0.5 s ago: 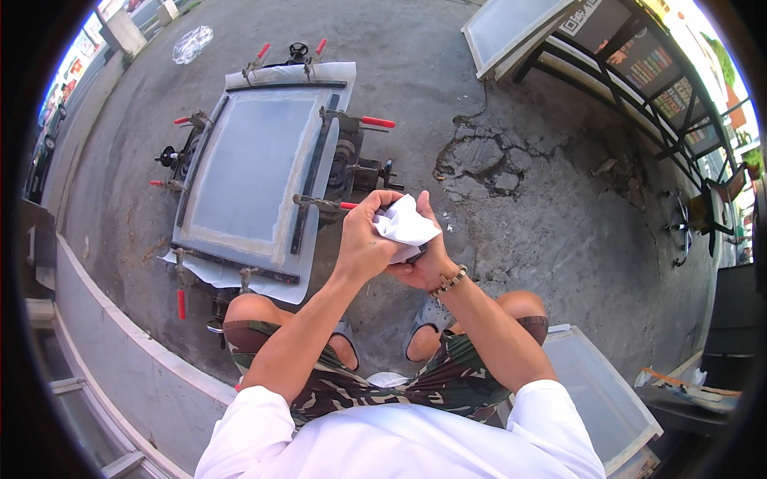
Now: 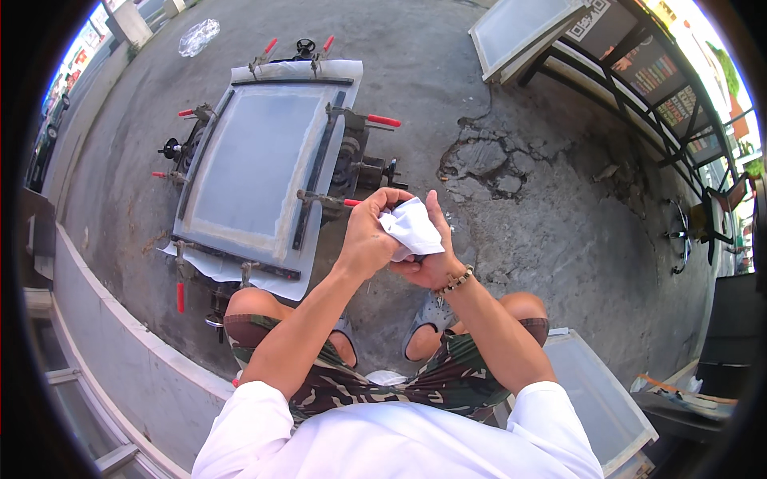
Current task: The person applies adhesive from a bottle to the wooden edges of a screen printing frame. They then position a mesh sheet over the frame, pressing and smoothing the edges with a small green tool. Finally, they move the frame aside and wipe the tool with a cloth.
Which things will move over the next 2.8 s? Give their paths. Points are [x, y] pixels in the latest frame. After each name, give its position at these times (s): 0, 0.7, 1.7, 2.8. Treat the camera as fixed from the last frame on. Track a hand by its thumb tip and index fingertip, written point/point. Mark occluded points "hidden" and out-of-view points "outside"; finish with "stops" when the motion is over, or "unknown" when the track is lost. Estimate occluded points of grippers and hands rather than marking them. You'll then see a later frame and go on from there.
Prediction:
white cloth: [410, 228] [386, 205] [412, 223] [425, 247]
small green tool: hidden [417, 237] [419, 248] [406, 214]
left hand: [418, 238]/[412, 197] [399, 212]/[406, 191] [400, 228]/[407, 200] [416, 244]/[433, 225]

